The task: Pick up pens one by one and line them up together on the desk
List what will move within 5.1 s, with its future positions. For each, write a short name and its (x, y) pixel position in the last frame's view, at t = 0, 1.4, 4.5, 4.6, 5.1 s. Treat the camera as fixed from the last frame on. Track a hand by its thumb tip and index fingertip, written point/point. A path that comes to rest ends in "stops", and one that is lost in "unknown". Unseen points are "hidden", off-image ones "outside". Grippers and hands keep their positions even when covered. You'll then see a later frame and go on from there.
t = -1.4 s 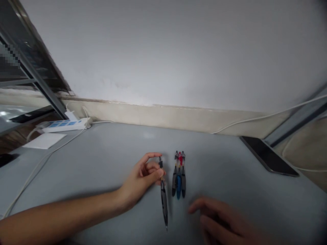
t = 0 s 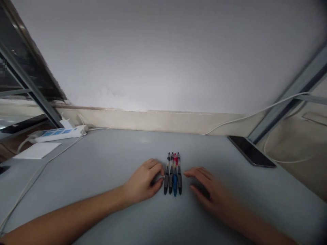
left hand: (160, 179)/(164, 179) (163, 185)/(176, 187) (162, 183)/(174, 187) stops
right hand: (194, 185)/(183, 177) (191, 173)/(189, 172) (207, 233)/(197, 227) (211, 222)/(200, 218) (191, 174)/(189, 172)

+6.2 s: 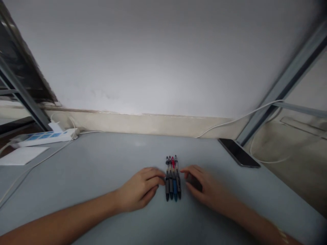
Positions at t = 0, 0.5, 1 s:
black retractable pen: (167, 179) (164, 179) (162, 187)
left hand: (154, 186)/(167, 188) (156, 187)/(171, 178) (159, 191)/(168, 198)
right hand: (189, 183)/(180, 175) (188, 183)/(181, 180) (182, 209)/(186, 218)

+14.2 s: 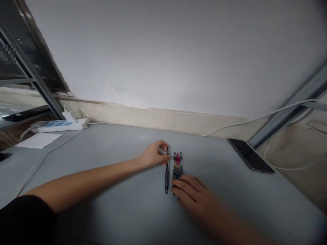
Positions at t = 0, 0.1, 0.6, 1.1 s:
black retractable pen: (175, 171) (175, 172) (174, 171) (192, 176)
black retractable pen: (181, 171) (182, 172) (190, 172) (187, 174)
left hand: (172, 159)/(169, 148) (171, 160)/(170, 149) (159, 178)/(162, 167) (164, 191)/(171, 180)
right hand: (180, 193)/(170, 191) (180, 192)/(171, 191) (183, 197)/(174, 194) (207, 189)/(199, 185)

